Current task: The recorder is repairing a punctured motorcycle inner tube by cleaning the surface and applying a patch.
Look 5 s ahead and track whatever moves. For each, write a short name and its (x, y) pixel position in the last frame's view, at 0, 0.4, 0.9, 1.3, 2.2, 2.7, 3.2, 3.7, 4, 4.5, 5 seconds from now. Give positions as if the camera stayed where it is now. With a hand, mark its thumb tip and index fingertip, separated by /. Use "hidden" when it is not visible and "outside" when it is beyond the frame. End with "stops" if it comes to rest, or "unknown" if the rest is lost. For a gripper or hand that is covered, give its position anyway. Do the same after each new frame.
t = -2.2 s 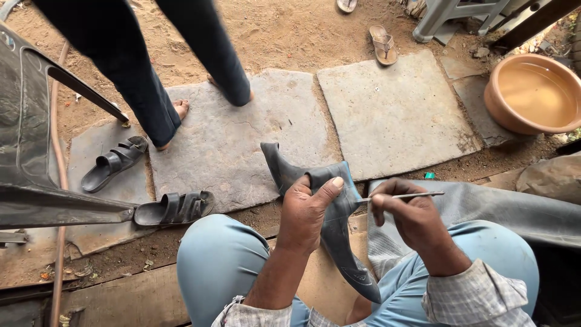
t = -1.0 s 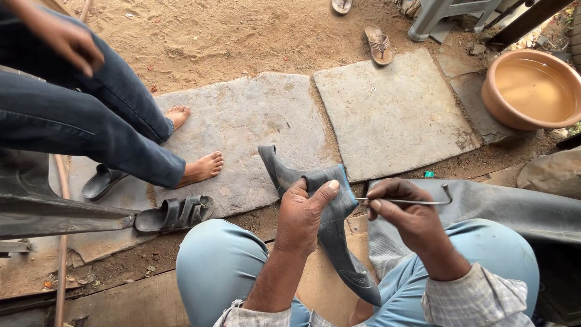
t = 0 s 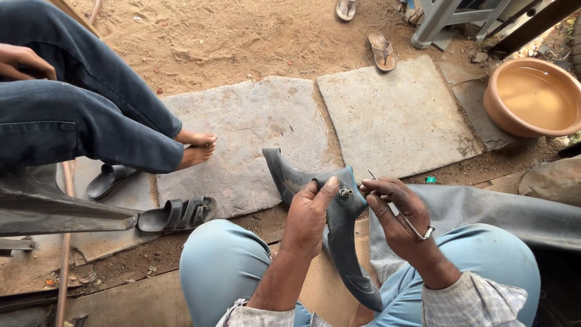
black rubber inner tube: (340, 220) (340, 209) (353, 216) (353, 219) (343, 218) (340, 224) stops
thin bent metal tool: (402, 213) (401, 213) (394, 222) (396, 219) (428, 196) (403, 198) (395, 206) (408, 200) (403, 203) (397, 212) (390, 213)
left hand: (330, 179)/(341, 182) (327, 181)/(337, 178) (341, 190)/(354, 189) (345, 199)/(355, 188) (334, 185)/(345, 185) (343, 192)/(342, 182) (345, 194)/(344, 185) (349, 196)/(347, 186) (344, 189)/(344, 184) stops
right hand: (369, 200)/(364, 183) (374, 193)/(367, 180) (365, 203)/(365, 190) (369, 200)/(366, 190) (408, 189)/(400, 176) (388, 203)/(375, 198) (374, 211)/(367, 204) (383, 203)/(373, 195) (381, 198)/(374, 184) (379, 210)/(370, 202) (367, 215)/(362, 208)

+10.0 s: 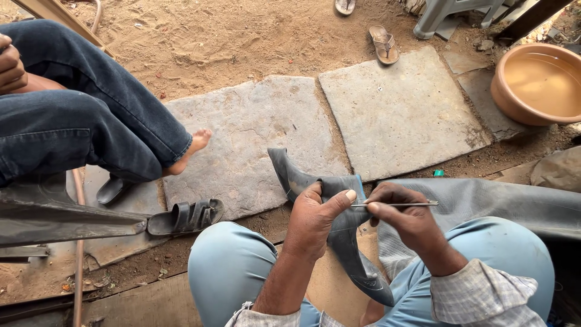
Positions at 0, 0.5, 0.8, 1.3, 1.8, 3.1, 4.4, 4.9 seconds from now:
black rubber inner tube: (343, 229) (343, 218) (347, 221) (350, 225) (349, 226) (356, 202) (370, 212) (373, 225)
thin bent metal tool: (396, 204) (415, 199) (411, 203) (408, 204) (409, 206) (414, 209) (448, 206) (439, 204)
left hand: (349, 194)/(348, 185) (331, 180)/(340, 180) (339, 187)/(349, 185) (345, 191)/(355, 191) (346, 193)/(354, 194) (365, 211)/(361, 195) (356, 184)/(377, 175) (371, 189)/(381, 178)
right hand: (373, 208)/(369, 208) (396, 195)/(384, 187) (394, 203)/(382, 193) (392, 206)/(381, 198) (393, 207)/(382, 201) (386, 187)/(359, 198) (405, 180)/(394, 183) (400, 179)/(393, 185)

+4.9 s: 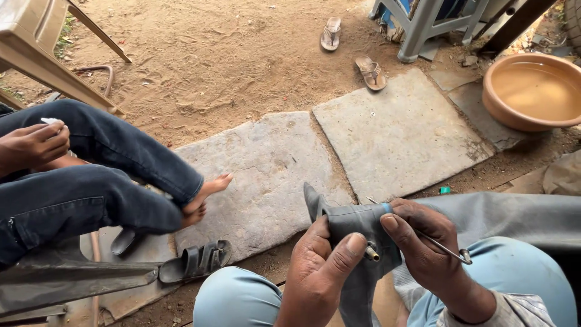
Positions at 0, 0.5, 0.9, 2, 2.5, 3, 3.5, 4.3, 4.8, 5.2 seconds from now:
black rubber inner tube: (365, 268) (353, 246) (346, 248) (359, 266) (361, 268) (362, 269) (362, 271) (343, 250) (349, 255) (350, 253)
thin bent metal tool: (429, 239) (410, 224) (412, 221) (412, 217) (416, 222) (418, 227) (417, 227) (402, 224) (392, 226) (390, 224)
left hand: (354, 235)/(366, 220) (352, 221)/(351, 209) (347, 217)/(345, 205) (367, 247)/(365, 214) (370, 245)/(365, 213) (370, 242)/(366, 215) (370, 244)/(366, 214) (340, 209)/(333, 199) (348, 212)/(342, 203) (348, 213)/(341, 203)
right hand: (388, 217)/(382, 222) (374, 209)/(362, 218) (375, 212)/(368, 209) (379, 226)/(377, 216) (381, 233)/(379, 221) (378, 240)/(378, 226) (378, 237)/(378, 227) (373, 208)/(359, 210) (358, 211)/(342, 223) (360, 213)/(346, 217)

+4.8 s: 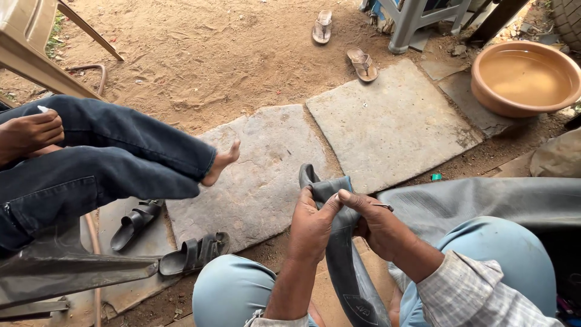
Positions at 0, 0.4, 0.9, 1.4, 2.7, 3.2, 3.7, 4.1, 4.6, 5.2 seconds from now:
black rubber inner tube: (340, 234) (342, 233) (299, 209) (243, 219) (319, 204) (322, 220) (326, 217) (338, 222) (333, 232) (332, 220)
thin bent metal tool: (381, 205) (380, 203) (420, 178) (480, 202) hidden hidden hidden hidden hidden hidden
left hand: (338, 193)/(333, 186) (338, 194)/(332, 185) (257, 185)/(259, 174) (192, 192)/(202, 183) (305, 198)/(304, 203) (327, 234)/(322, 219) (316, 215)/(318, 199) (328, 221)/(331, 208) (330, 216)/(331, 206) (330, 219)/(333, 213)
right hand: (348, 192)/(334, 205) (350, 194)/(338, 200) (397, 167)/(384, 155) (470, 221)/(468, 217) (336, 212)/(325, 193) (339, 216)/(326, 205) (342, 207)/(341, 193) (349, 203)/(353, 194) (332, 221)/(337, 211) (337, 217)/(341, 207)

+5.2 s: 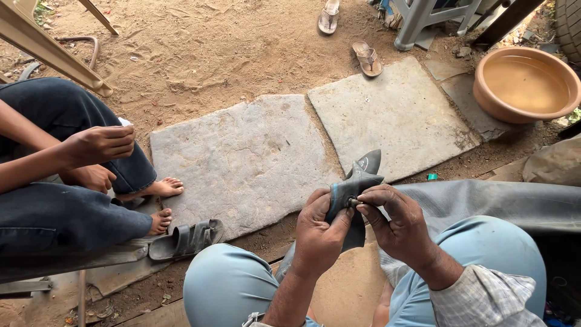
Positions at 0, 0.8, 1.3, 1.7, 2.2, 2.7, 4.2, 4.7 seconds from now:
black rubber inner tube: (352, 211) (350, 203) (347, 205) (341, 216) (348, 217) (355, 217) (363, 210) (360, 208)
left hand: (350, 210)/(353, 204) (352, 214)/(353, 200) (368, 218)/(358, 208) (341, 206)/(341, 193) (337, 204)/(343, 191) (343, 206)/(356, 192) (359, 220)/(361, 200) (359, 219)/(363, 200)
right hand: (358, 208)/(363, 198) (361, 209)/(365, 198) (362, 218)/(362, 205) (354, 218)/(357, 201) (374, 189)/(348, 204) (373, 199)/(359, 207) (384, 199)/(367, 204) (388, 189)/(384, 208)

